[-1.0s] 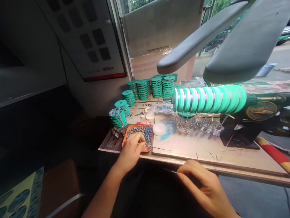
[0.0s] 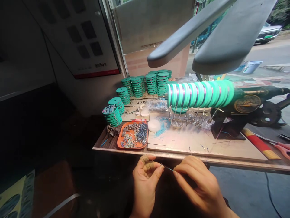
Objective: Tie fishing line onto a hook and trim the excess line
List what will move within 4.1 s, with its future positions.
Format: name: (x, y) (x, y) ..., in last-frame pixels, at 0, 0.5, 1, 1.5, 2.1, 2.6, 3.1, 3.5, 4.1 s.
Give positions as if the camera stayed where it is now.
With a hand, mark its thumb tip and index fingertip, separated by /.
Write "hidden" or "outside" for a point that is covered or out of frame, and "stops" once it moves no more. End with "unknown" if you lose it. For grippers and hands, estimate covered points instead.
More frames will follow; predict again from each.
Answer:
small metal hook: (163, 166) (167, 169) hidden hidden hidden hidden hidden hidden (182, 154)
thin fishing line: (169, 168) (169, 169) (167, 153) (166, 150) (165, 149) (178, 148) (179, 147) (184, 147) (183, 152)
left hand: (163, 166)/(154, 158) (165, 169)/(158, 160) (161, 169)/(164, 155) (161, 169)/(161, 150) (164, 171)/(162, 153) (162, 167)/(159, 148) (162, 164)/(160, 146) (169, 165)/(166, 146) (183, 153)/(181, 154)
right hand: (177, 171)/(176, 177) (173, 168)/(171, 174) (171, 149)/(172, 155) (169, 148)/(170, 154) (169, 148)/(169, 153) (193, 145)/(197, 153) (196, 146)/(202, 155) (196, 146)/(198, 154) (184, 155)/(185, 162)

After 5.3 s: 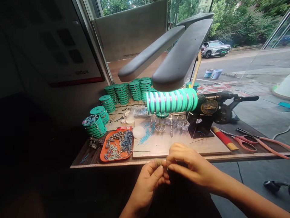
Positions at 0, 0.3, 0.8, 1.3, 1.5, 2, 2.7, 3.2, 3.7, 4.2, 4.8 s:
small metal hook: (164, 167) (166, 168) (164, 171) (164, 174) (164, 174) (163, 172) (162, 170) (163, 172) (164, 173) (181, 171) (183, 167)
thin fishing line: (166, 163) (165, 164) (165, 166) (164, 168) (164, 167) (164, 163) (163, 163) (164, 163) (165, 164) (183, 171) (184, 163)
left hand: (167, 166)/(167, 162) (170, 168)/(170, 177) (167, 172)/(167, 181) (167, 173)/(169, 183) (167, 173)/(169, 183) (165, 171)/(166, 181) (164, 171)/(164, 181) (165, 172)/(168, 182) (166, 173)/(165, 175) (183, 174)/(181, 174) (186, 166)/(185, 170)
right hand: (169, 163)/(172, 170) (168, 166)/(172, 174) (169, 167)/(170, 172) (163, 170)/(166, 175) (163, 170)/(165, 175) (163, 168)/(163, 172) (161, 165)/(162, 172) (162, 169)/(164, 173) (191, 167)/(191, 170) (192, 194)/(185, 193) (184, 166)/(177, 159)

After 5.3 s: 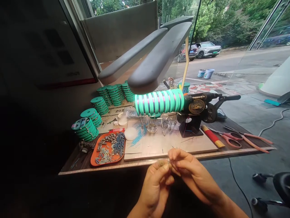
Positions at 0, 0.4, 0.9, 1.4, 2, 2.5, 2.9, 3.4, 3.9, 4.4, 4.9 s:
small metal hook: (170, 163) (178, 169) (168, 167) (176, 167) (184, 168) (182, 167) (171, 161) (177, 165) (183, 170) (174, 166) (166, 162)
thin fishing line: (171, 156) (179, 162) (167, 164) (165, 156) (184, 161) (184, 159) (169, 158) (174, 156) (182, 161) (165, 158) (167, 159)
left hand: (170, 162)/(172, 164) (181, 172)/(180, 174) (171, 164)/(171, 169) (167, 166)/(176, 165) (187, 169)/(184, 171) (184, 167)/(184, 175) (173, 160)/(171, 168) (178, 167)/(183, 169) (185, 169)/(179, 169) (165, 165)/(169, 163) (168, 163)/(164, 163)
right hand: (174, 165)/(174, 160) (183, 169)/(177, 159) (164, 159)/(170, 165) (161, 150)/(163, 154) (182, 168)/(184, 176) (188, 171)/(188, 183) (169, 156)/(172, 162) (170, 149)/(171, 153) (184, 176)/(180, 179) (163, 156)/(166, 164) (174, 170)/(167, 170)

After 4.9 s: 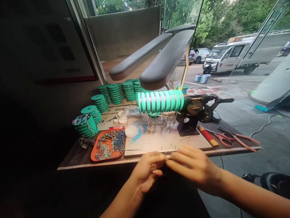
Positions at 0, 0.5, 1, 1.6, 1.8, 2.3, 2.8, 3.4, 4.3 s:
thin fishing line: (166, 154) (168, 153) (171, 154) (164, 155) (166, 152) (154, 149) (165, 153) (149, 151) (149, 151)
left hand: (167, 157)/(163, 158) (168, 158)/(163, 159) (171, 160)/(169, 165) (161, 156)/(163, 160) (165, 156)/(159, 158) (155, 160)/(163, 155) (164, 159)/(158, 162) (156, 158)/(162, 159) (156, 158)/(162, 159)
right hand: (173, 163)/(167, 164) (171, 170)/(165, 168) (170, 182)/(172, 190) (153, 147)/(151, 151) (171, 168)/(165, 168) (147, 144)/(150, 149) (167, 172)/(165, 173) (142, 145)/(145, 147) (140, 143)/(144, 147)

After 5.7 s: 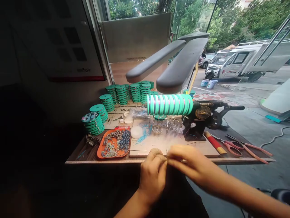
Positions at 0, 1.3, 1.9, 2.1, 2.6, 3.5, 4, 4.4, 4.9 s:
small metal hook: hidden hidden (169, 161) (170, 160) (171, 161) (172, 163) (176, 166) stops
thin fishing line: (167, 156) (153, 151) (171, 159) (172, 158) (172, 158) (174, 158) (179, 162) (170, 160) (161, 155)
left hand: (165, 162)/(172, 165) (161, 163)/(169, 160) (170, 160)/(168, 164) (170, 160)/(168, 164) (169, 163)/(173, 168) (175, 165)/(170, 165) (178, 168)/(174, 171) (167, 165)/(175, 166) (165, 163)/(173, 166)
right hand: (169, 160)/(172, 169) (145, 141)/(149, 144) (174, 167)/(171, 173) (177, 163)/(173, 167) (175, 164)/(176, 175) (176, 177)/(170, 176) (179, 182)/(185, 192) (173, 162)/(173, 170) (154, 151)/(155, 153)

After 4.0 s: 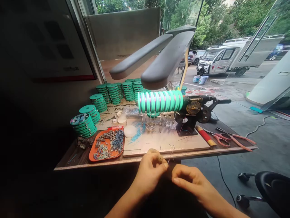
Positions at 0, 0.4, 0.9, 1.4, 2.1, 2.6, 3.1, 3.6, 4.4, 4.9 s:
small metal hook: (168, 163) (168, 163) (167, 162) (166, 161) (172, 165) (170, 163) (170, 162) (173, 165) stops
thin fishing line: (171, 159) (162, 158) (154, 153) (168, 156) (174, 158) (170, 160) (173, 156) (175, 158) (177, 156) (177, 155)
left hand: (171, 165)/(166, 168) (160, 163)/(167, 163) (158, 161)/(165, 163) (169, 164)/(166, 163) (173, 165)/(171, 170) (171, 164)/(171, 167) (171, 162)/(168, 166) (175, 164)/(174, 169) stops
right hand: (171, 179)/(178, 187) (165, 160)/(165, 168) (146, 150)/(147, 152) (171, 172)/(165, 172) (176, 181)/(182, 189) (173, 162)/(170, 167) (180, 163)/(176, 162) (177, 172)/(178, 181) (186, 164)/(173, 161) (186, 165)/(173, 163)

